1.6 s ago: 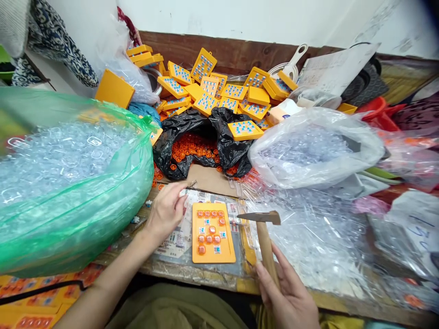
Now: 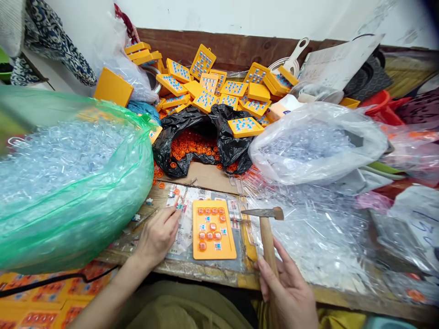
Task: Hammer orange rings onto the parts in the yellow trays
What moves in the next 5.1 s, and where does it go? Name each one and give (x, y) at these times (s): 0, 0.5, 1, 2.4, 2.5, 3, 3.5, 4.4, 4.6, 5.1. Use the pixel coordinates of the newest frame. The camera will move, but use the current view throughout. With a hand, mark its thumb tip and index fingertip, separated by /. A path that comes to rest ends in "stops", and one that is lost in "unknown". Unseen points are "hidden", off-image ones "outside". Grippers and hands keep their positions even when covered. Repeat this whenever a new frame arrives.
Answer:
wooden-handled hammer: (268, 247) (266, 246) (267, 245) (245, 238) (241, 231) (234, 227) (222, 202) stops
yellow tray with orange rings: (213, 229) (213, 229) (213, 229) (213, 229) (213, 231) (211, 227) (195, 233) (214, 244) (214, 246) (192, 232)
small clear plastic cap: hidden (178, 224) (188, 226) (203, 227) (203, 227) hidden hidden hidden hidden hidden
long clear plastic cap: hidden hidden hidden hidden hidden hidden hidden (214, 232) (214, 236) (189, 218)
left hand: (176, 219)/(183, 212) (171, 234)/(184, 224) (184, 228)/(190, 225) (194, 224)/(197, 202) (194, 220)/(193, 200) (207, 219)/(190, 196) (185, 227)/(181, 213) (209, 226)/(205, 209) (210, 229)/(206, 213) (185, 213)/(184, 206)
right hand: (259, 257)/(270, 237) (257, 255)/(270, 235) (258, 254)/(270, 235) (240, 251)/(245, 227) (239, 238)/(242, 218) (229, 221)/(226, 207) (240, 217)/(232, 204) (222, 232)/(227, 220) (217, 230)/(234, 208) (239, 217)/(227, 211)

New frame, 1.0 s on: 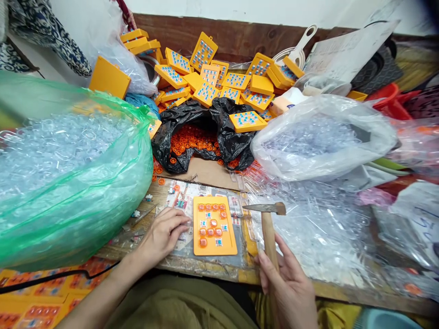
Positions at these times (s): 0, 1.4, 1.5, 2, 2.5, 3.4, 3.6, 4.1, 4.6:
wooden-handled hammer: (270, 241) (247, 234) (242, 227) (236, 223) (223, 198) stops
yellow tray with orange rings: (214, 226) (214, 226) (213, 226) (212, 223) (195, 229) (215, 240) (215, 242) (192, 228) (200, 229)
small clear plastic cap: (189, 222) (204, 223) (204, 223) hidden hidden hidden hidden hidden hidden
long clear plastic cap: hidden hidden hidden hidden hidden (216, 229) (216, 232) (190, 214) (192, 217)
left hand: (184, 224)/(191, 221) (194, 220)/(197, 198) (195, 216)/(193, 196) (208, 215)/(191, 191) (186, 223)/(181, 208) (210, 223)/(206, 205) (211, 225)/(207, 209) (185, 209)/(184, 202) (204, 249)/(190, 201)
right hand: (259, 250)/(271, 230) (242, 247)/(246, 222) (240, 233)/(242, 214) (230, 217)/(227, 203) (241, 212)/(233, 199) (223, 229)/(229, 216) (218, 226)/(236, 204) (240, 213)/(228, 207) (242, 206)/(234, 202)

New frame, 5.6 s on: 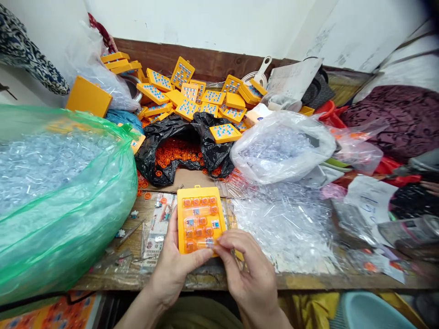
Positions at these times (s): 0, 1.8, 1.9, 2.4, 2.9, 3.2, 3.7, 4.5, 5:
yellow tray with orange rings: (201, 222) hidden (204, 217) (210, 229) (209, 228) (208, 226) (206, 225) (203, 235) (198, 237)
long clear plastic cap: (196, 212) hidden (197, 206) (205, 217) hidden hidden hidden hidden hidden
long clear plastic cap: (207, 242) hidden (211, 233) (220, 248) (222, 246) hidden hidden hidden hidden
small clear plastic cap: hidden (271, 148) (253, 182) (233, 217) (232, 214) (225, 219) (223, 223) hidden hidden
right hand: (225, 245)/(220, 247) (268, 152)/(265, 150) (253, 181)/(246, 178) (236, 222)/(230, 205) (234, 224)/(229, 204) (231, 224)/(228, 204) (224, 226)/(223, 219) (225, 231)/(231, 226) (220, 234)/(221, 231)

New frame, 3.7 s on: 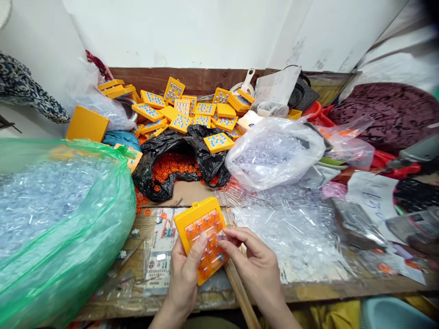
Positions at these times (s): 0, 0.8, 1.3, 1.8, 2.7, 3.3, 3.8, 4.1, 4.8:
wooden-handled hammer: (233, 276) (233, 276) (233, 276) (233, 276) (233, 276) (233, 276) (233, 276) (233, 276) (220, 246)
yellow tray with orange rings: (204, 239) (202, 250) (198, 253) (201, 254) (145, 286) (146, 267) (147, 254) stops
yellow tray with blue switches: (219, 142) (219, 142) (219, 142) (219, 142) (219, 142) (217, 141) (222, 153) (192, 233) (164, 280)
left hand: (206, 233)/(204, 222) (205, 247)/(203, 237) (199, 247)/(199, 235) (205, 250)/(204, 238) (146, 256)/(141, 241) unknown
right hand: (223, 239)/(221, 232) (223, 244)/(230, 238) (220, 248)/(222, 244) (222, 249)/(225, 245) (186, 248)/(178, 253) (213, 150)/(213, 141) (234, 155)/(225, 153) (225, 250)/(212, 236) (221, 264)/(217, 238)

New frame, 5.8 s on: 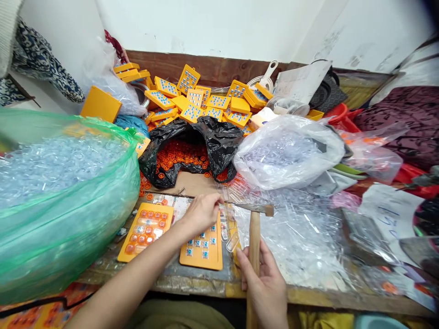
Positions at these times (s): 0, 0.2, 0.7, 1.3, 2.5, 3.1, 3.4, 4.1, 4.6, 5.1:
wooden-handled hammer: (254, 243) (255, 244) (255, 256) (248, 245) (217, 253) (233, 252) (246, 245) (244, 244) (225, 237) (220, 238)
small clear plastic cap: hidden hidden (232, 224) (193, 207) (193, 236) stops
left hand: (218, 211)/(225, 210) (225, 232)/(228, 231) (220, 229)/(227, 226) (188, 213)/(197, 209) (191, 235)/(196, 212) (187, 227)/(195, 207) (170, 179)/(173, 175) (194, 196)/(199, 198) (193, 220)/(198, 197) (192, 220)/(195, 196)
right hand: (238, 250)/(249, 237) (238, 249)/(250, 237) (231, 264)/(249, 249) (229, 261)/(247, 236) (229, 280)/(222, 252) (232, 271)/(232, 245) (240, 256)/(249, 238) (240, 256)/(247, 236) (225, 256)/(223, 227) (224, 255)/(220, 232)

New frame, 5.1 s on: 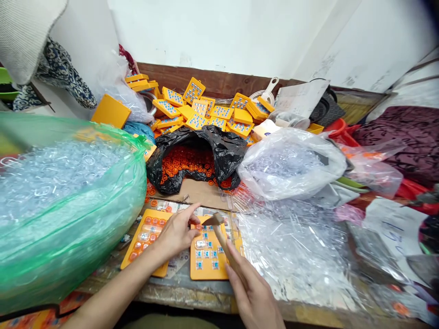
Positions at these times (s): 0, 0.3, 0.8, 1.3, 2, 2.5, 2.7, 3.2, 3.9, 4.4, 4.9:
wooden-handled hammer: (227, 248) (242, 249) (245, 248) (245, 243) (243, 248) (245, 249) (246, 251) (246, 250) (249, 252) (237, 248) hidden
orange ring: hidden hidden (198, 196) (204, 224) stops
orange ring: hidden hidden hidden hidden hidden (208, 211) (211, 227) stops
orange ring: hidden hidden hidden hidden hidden hidden hidden hidden (209, 206) (215, 226) (217, 227)
left hand: (196, 228)/(200, 203) (173, 180)/(178, 177) (195, 193)/(198, 194) (203, 225)/(210, 210) (189, 195)/(193, 194) (206, 213)/(214, 201) (210, 229)/(216, 207) (197, 208)/(198, 197) (208, 211)/(215, 202) (216, 228)/(220, 206) (184, 192)/(189, 190)
right hand: (230, 265)/(226, 241) (239, 260)/(244, 241) (240, 259)/(246, 242) (248, 260)/(247, 236) (243, 260)/(245, 241) (243, 264)/(245, 242) (246, 271)/(246, 245) (245, 268)/(246, 245) (249, 267)/(251, 244) (245, 273)/(241, 247) unknown

